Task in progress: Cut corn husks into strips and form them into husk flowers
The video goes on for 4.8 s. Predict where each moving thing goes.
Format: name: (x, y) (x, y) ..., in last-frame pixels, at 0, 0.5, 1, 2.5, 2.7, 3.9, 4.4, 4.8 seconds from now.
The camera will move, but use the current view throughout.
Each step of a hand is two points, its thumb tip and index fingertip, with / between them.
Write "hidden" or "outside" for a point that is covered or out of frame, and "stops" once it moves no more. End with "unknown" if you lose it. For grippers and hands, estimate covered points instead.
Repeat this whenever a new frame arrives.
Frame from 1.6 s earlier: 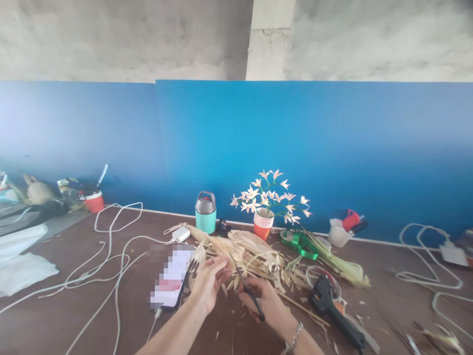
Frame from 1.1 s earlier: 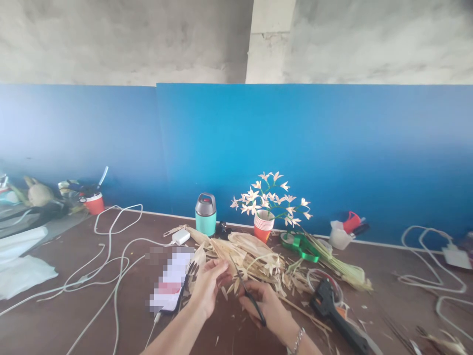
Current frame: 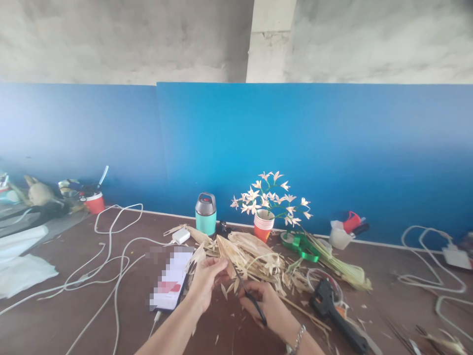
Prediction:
left hand: (230, 260)/(226, 266) (230, 262)/(229, 265) (233, 264)/(234, 267) (234, 269)/(229, 271) (234, 269)/(229, 271) (232, 266)/(230, 273) (234, 272)/(234, 275) (232, 272)/(233, 277)

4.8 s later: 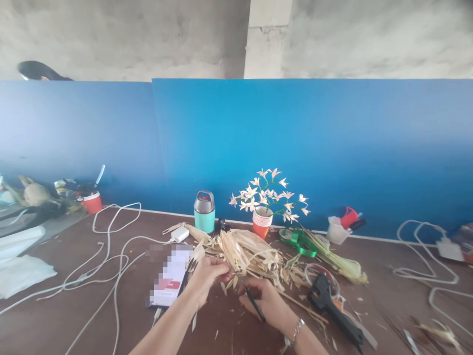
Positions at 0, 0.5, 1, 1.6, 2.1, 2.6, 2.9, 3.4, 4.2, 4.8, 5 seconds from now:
dried corn husk: (232, 251) (232, 251) (233, 252) (231, 253) (231, 253) (232, 253) (232, 254) (232, 255) (232, 257) (233, 256) (220, 249)
left hand: (231, 269)/(232, 273) (231, 267)/(232, 272) (233, 268)/(232, 272) (235, 267)/(232, 271) (232, 263)/(230, 266) (235, 263)/(230, 268) (237, 264)/(231, 270) (238, 265)/(234, 271) (234, 262)/(232, 265) (234, 262)/(229, 266) (221, 252)/(218, 254)

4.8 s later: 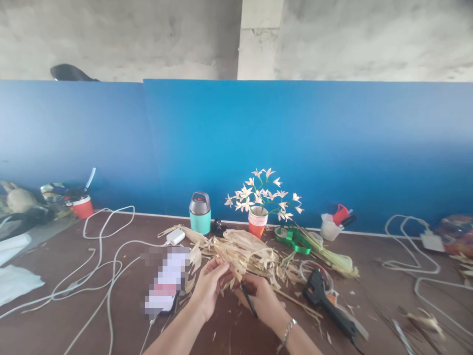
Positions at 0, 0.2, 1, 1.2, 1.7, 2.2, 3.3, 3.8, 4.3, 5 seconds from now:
black-handled scissors: (247, 296) (246, 300) (242, 295) (242, 295) (244, 293) (242, 291) (247, 277) (248, 269) (249, 272) (249, 273)
dried corn husk: (229, 256) (216, 251) (219, 247) (219, 248) (228, 254) (233, 256) (234, 255) (234, 252) (237, 251) hidden
small husk petal: hidden hidden hidden hidden hidden hidden hidden (218, 254) (220, 257) (233, 262)
left hand: (230, 263)/(225, 267) (217, 254)/(214, 256) (218, 253)/(216, 251) (218, 254)/(216, 251) (224, 263)/(221, 253) (228, 269)/(224, 257) (224, 274)/(225, 255) (225, 262)/(223, 255) (223, 262)/(225, 255) (237, 269)/(237, 272)
right hand: (233, 296)/(236, 294) (234, 304)/(235, 298) (237, 304)/(237, 304) (237, 303)/(238, 303) (237, 300)/(237, 301) (234, 299)/(236, 300) (238, 278)/(243, 285) (249, 277)/(253, 273) (247, 283)/(255, 271) (237, 264)/(236, 269)

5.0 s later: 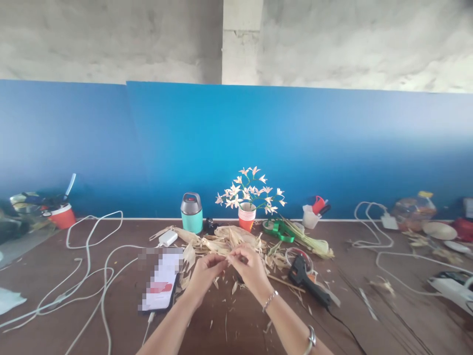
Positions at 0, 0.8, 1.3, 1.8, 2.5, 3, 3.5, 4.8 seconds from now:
thin wooden stick: (283, 282) (268, 259) (239, 248) (227, 256) (231, 246) (226, 257) (236, 255) (241, 242)
small husk petal: (225, 254) (220, 251) (218, 252) (219, 255) (214, 248) (218, 255) (205, 256) hidden
left hand: (229, 260)/(230, 264) (221, 253)/(221, 256) (224, 254)/(225, 258) (224, 255)/(223, 264) (223, 252)/(224, 261) (225, 255)/(224, 266) (210, 252)/(212, 259) (225, 262)/(230, 265)
right hand: (230, 256)/(228, 261) (277, 276)/(265, 267) (242, 261)/(234, 253) (230, 265)/(219, 255) (240, 258)/(235, 243) (237, 275)/(220, 255) (243, 268)/(239, 267) (240, 256)/(235, 258)

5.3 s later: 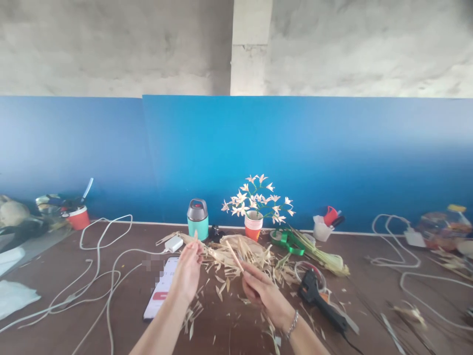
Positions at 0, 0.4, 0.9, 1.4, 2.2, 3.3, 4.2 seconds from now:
thin wooden stick: (236, 258) (228, 264) (229, 266) (229, 263) (243, 251) (240, 254) (238, 261)
small husk petal: (201, 247) (221, 260) (222, 263) (223, 259) (200, 248) (211, 274) hidden
left hand: (201, 246)/(202, 250) (229, 266)/(229, 272) (229, 266)/(227, 278) (229, 264)/(227, 274) (207, 252)/(204, 256) (211, 275)/(214, 278) (227, 287)/(230, 292)
right hand: (243, 272)/(233, 263) (234, 277)/(228, 258) (246, 288)/(227, 262) (235, 275)/(228, 261) (255, 269)/(245, 251) (253, 271)/(242, 256) (237, 277)/(238, 281)

